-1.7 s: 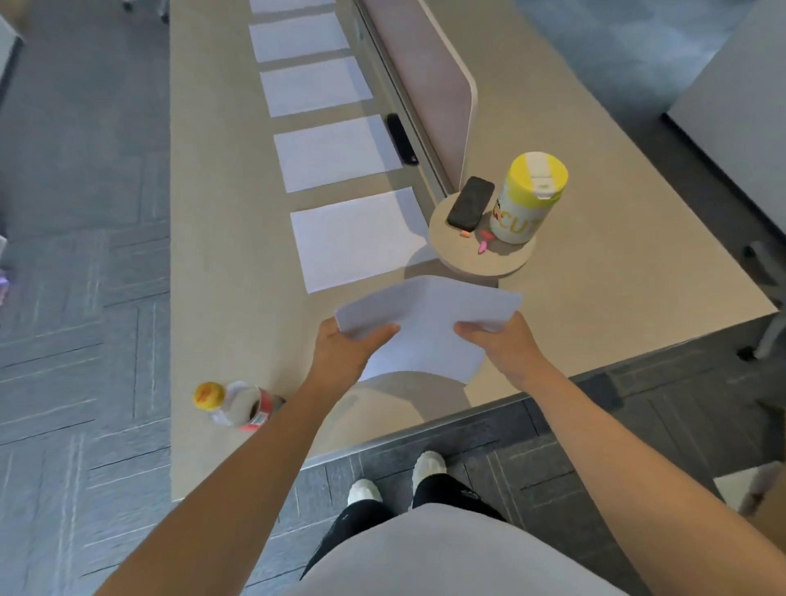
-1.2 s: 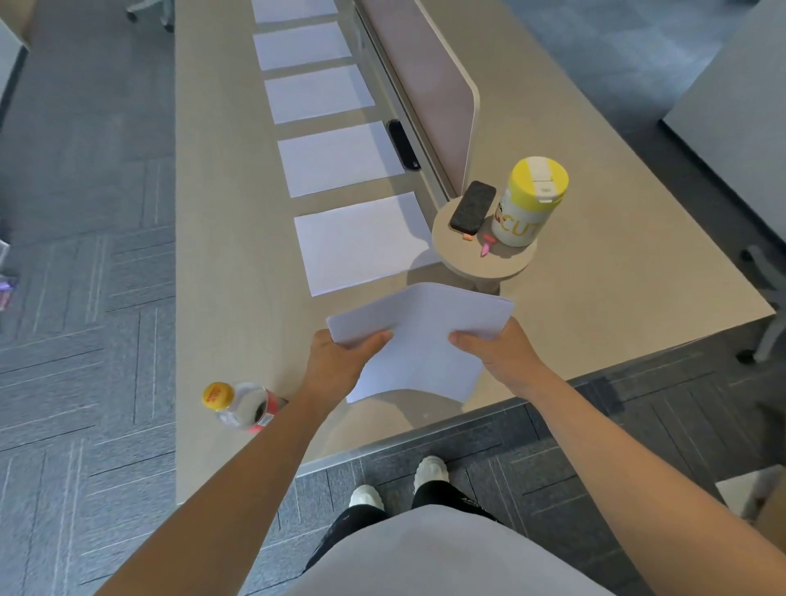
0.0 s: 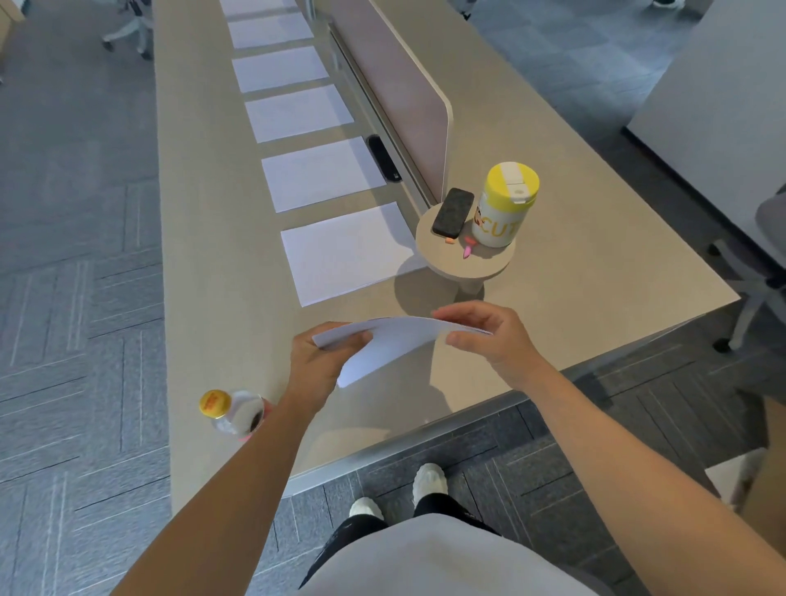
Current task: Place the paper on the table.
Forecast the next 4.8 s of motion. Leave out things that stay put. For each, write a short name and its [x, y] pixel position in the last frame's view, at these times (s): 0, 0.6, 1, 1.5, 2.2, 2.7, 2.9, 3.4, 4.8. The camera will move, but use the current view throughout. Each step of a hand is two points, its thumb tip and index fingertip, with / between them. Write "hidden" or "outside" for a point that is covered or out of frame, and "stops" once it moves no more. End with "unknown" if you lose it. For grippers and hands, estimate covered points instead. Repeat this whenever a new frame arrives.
stack of white paper: [393, 340] [399, 335] [399, 334] [396, 338] [436, 355] [417, 351] [408, 366] [396, 367] [398, 365]
left hand: [365, 341]/[363, 329] [371, 328]/[360, 318] [367, 335]/[360, 321] [364, 317]/[357, 319] [379, 351]/[354, 330] [347, 399]/[354, 407] [332, 393]/[327, 391] [333, 391]/[319, 396] [363, 387]/[367, 388]
right hand: [441, 339]/[440, 315] [429, 318]/[430, 304] [430, 326]/[436, 312] [444, 310]/[440, 306] [517, 315]/[501, 318] [497, 357]/[491, 356] [485, 369]/[479, 367] [474, 368]/[479, 361] [503, 367]/[500, 377]

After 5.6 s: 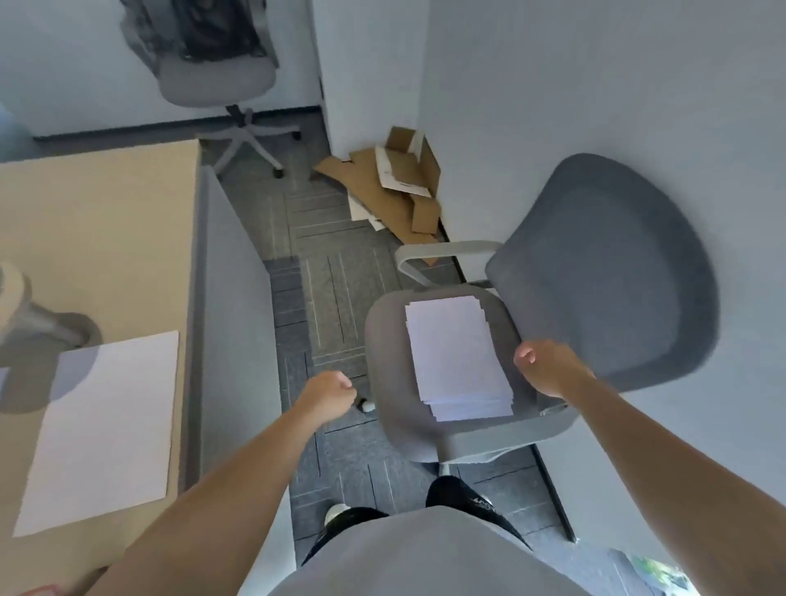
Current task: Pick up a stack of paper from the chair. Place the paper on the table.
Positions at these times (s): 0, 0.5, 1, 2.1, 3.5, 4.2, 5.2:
stack of white paper: [454, 351] [454, 351] [454, 351] [448, 339] [428, 291] [243, 255] [219, 52]
left hand: [345, 392]/[351, 400] [440, 350]/[445, 353] [428, 338]/[430, 339] [432, 344]/[421, 349] [404, 304]/[404, 320] [204, 255]/[208, 263] [195, 43]/[191, 47]
right hand: [523, 354]/[514, 359] [572, 356]/[565, 357] [510, 340]/[509, 344] [475, 347]/[480, 348] [473, 289]/[458, 281] [280, 238]/[274, 237] [243, 42]/[243, 45]

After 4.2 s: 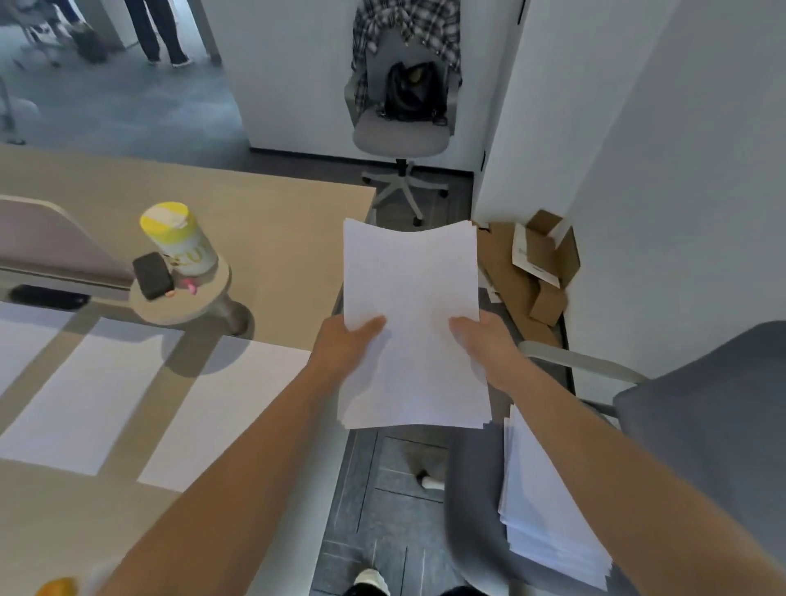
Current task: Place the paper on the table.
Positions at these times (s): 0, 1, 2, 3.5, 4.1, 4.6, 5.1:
stack of white paper: [411, 326] [433, 140] [320, 40] outside outside outside outside
left hand: [383, 317]/[380, 322] [419, 125]/[414, 127] [312, 31]/[311, 33] outside outside outside outside
right hand: [449, 322]/[444, 318] [456, 130]/[455, 132] [333, 27]/[330, 31] [2, 2]/[4, 8] outside outside outside

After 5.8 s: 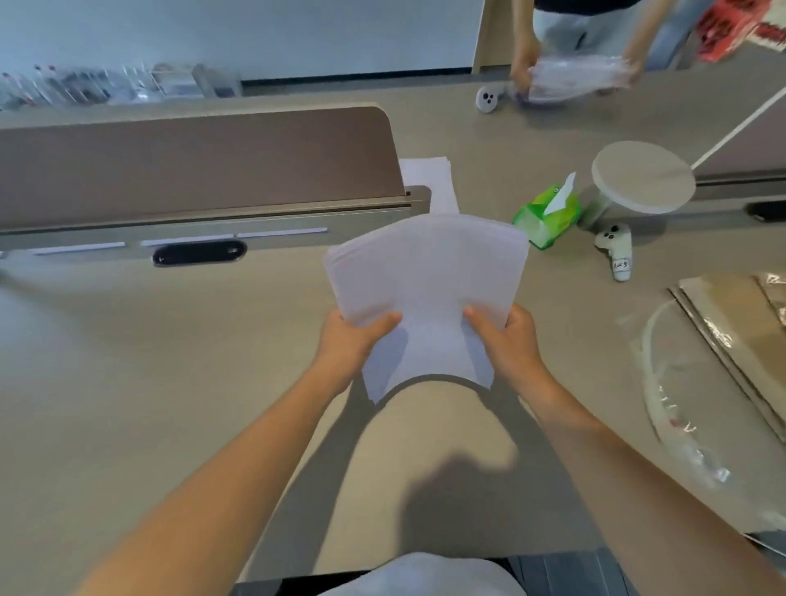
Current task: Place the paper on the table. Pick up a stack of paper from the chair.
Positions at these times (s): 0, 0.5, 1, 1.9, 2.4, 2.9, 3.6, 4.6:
stack of white paper: [429, 297] [445, 323] [452, 320] [470, 313] [467, 303] [464, 305] stops
left hand: [399, 316]/[389, 300] [411, 341]/[408, 318] [423, 330]/[415, 322] [417, 295]/[424, 303] [409, 294]/[418, 296] [412, 290]/[413, 288] [410, 309]/[411, 311] [229, 452]/[237, 459]
right hand: [469, 308]/[466, 301] [475, 324]/[477, 315] [478, 319]/[479, 316] [500, 298]/[506, 307] [503, 295]/[513, 302] [491, 290]/[510, 298] [496, 303]/[517, 309] [295, 395]/[299, 391]

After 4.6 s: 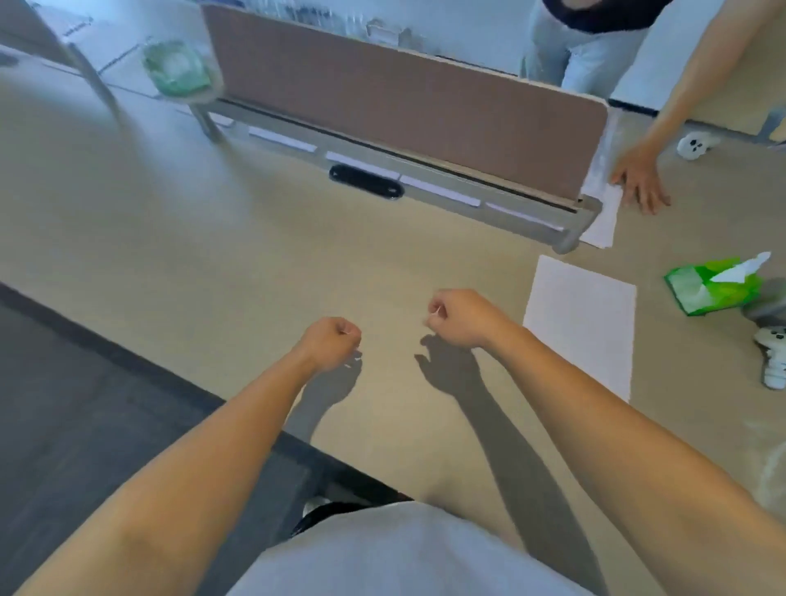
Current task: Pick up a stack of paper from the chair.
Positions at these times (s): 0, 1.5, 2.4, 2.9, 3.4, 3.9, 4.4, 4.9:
left hand: [354, 338]/[358, 346] outside outside outside outside outside outside outside
right hand: [429, 319]/[430, 319] outside outside outside outside outside outside outside

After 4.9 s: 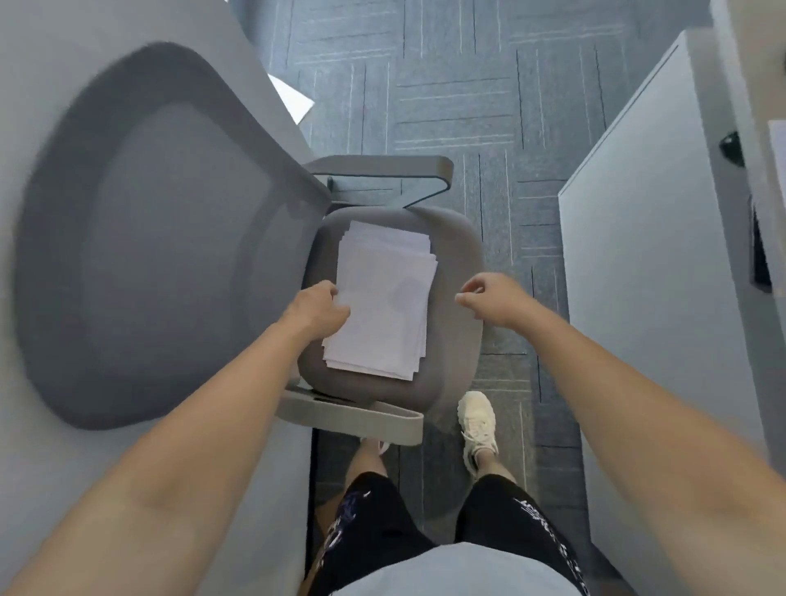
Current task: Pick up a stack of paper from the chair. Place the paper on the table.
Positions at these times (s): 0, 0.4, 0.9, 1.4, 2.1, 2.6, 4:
stack of white paper: [379, 306] [379, 306] [377, 300] [372, 304] [376, 287] [516, 258] hidden
left hand: [345, 305]/[335, 290] [351, 307]/[344, 303] [341, 307]/[332, 309] [349, 304]/[347, 306] [342, 286]/[345, 282] [460, 220]/[468, 214] unknown
right hand: [453, 295]/[460, 295] [424, 314]/[423, 314] [412, 313]/[412, 310] [399, 302]/[402, 305] [408, 292]/[406, 295] [598, 281]/[587, 276] unknown

